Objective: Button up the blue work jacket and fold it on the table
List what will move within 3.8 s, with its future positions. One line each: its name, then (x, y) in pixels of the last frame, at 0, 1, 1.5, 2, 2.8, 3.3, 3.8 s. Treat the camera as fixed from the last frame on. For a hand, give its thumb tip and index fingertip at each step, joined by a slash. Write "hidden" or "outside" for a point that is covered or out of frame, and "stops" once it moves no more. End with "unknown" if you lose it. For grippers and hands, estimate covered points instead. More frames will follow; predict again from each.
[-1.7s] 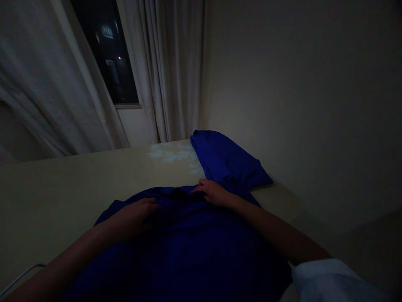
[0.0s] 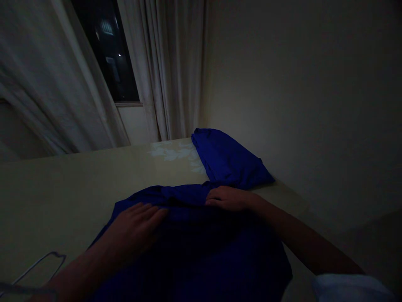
blue work trousers: (192, 243) (183, 234) (218, 207) (226, 160) (222, 159) (187, 189) (163, 175)
right hand: (208, 205)/(208, 208) (254, 219)/(249, 201) (273, 147)/(269, 131) (204, 148)/(206, 145) (249, 184)/(247, 174) (250, 172)/(255, 164) (208, 162)/(212, 155)

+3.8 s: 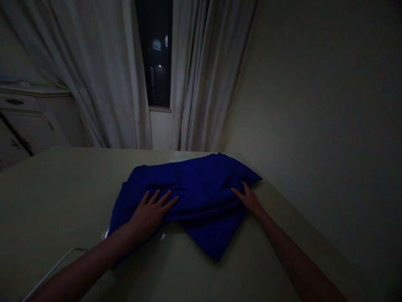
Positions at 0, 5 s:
blue work trousers: (182, 191) (92, 179)
left hand: (160, 213)/(177, 197) (172, 189)/(163, 188)
right hand: (231, 187)/(236, 180) (263, 202)/(264, 197)

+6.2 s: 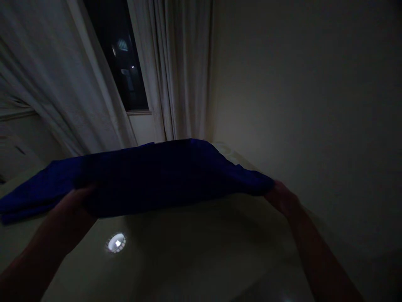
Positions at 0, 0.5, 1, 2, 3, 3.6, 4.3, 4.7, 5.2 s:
blue work jacket with reflective stripes: (176, 178) (193, 234) (185, 227) (193, 217) (190, 212) (190, 214) (190, 211) (192, 218) (195, 230)
right hand: (270, 181)/(258, 182) (219, 190)/(217, 180) (145, 134)/(142, 127) (246, 156)/(249, 154) (188, 164)/(188, 167) (188, 164)/(189, 166) (191, 161)/(191, 165) (189, 213)/(194, 215) (213, 294)/(215, 256)

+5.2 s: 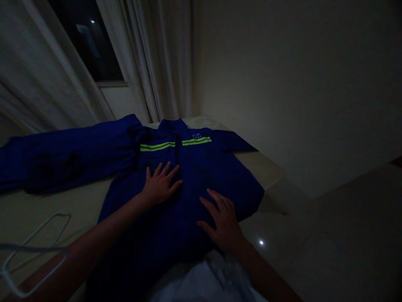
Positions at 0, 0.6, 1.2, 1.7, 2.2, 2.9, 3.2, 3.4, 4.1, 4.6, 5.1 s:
blue work jacket with reflective stripes: (182, 185) (184, 169) (184, 165) (182, 162) (183, 164) (181, 167) (182, 164) (182, 164) stops
left hand: (181, 182)/(179, 167) (184, 161)/(181, 149) (177, 158)/(180, 154) (197, 211)/(195, 182) (199, 217)/(197, 182) (201, 214)/(202, 193) (196, 202)/(200, 198) (189, 170)/(187, 173) (172, 139)/(171, 133) stops
right hand: (197, 222)/(199, 200) (194, 186)/(194, 168) (200, 185)/(206, 180) (207, 198)/(212, 205) (223, 186)/(230, 198) (175, 149)/(169, 143) (177, 128)/(177, 126) (175, 129)/(173, 126) (176, 131)/(175, 130) stops

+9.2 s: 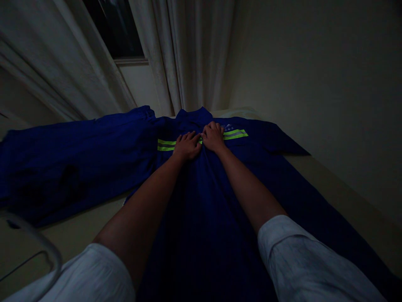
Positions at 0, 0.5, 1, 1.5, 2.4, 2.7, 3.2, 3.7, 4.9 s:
blue work jacket with reflective stripes: (205, 191) (205, 191) (205, 192) (205, 192) (205, 191) (205, 192) (205, 192) (205, 192) (226, 215)
left hand: (200, 143)/(201, 134) (204, 143)/(201, 134) (206, 142)/(201, 134) (207, 144)/(201, 134) (208, 146)/(200, 134) (208, 145)/(200, 134) (207, 145)/(201, 134) (207, 145)/(201, 134) (201, 143)/(198, 141)
right hand: (202, 133)/(203, 134) (202, 133)/(203, 133) (202, 132)/(203, 133) (201, 134)/(203, 134) (201, 134)/(203, 135) (203, 134)/(203, 134) (203, 134)/(203, 134) (204, 134)/(203, 134) outside

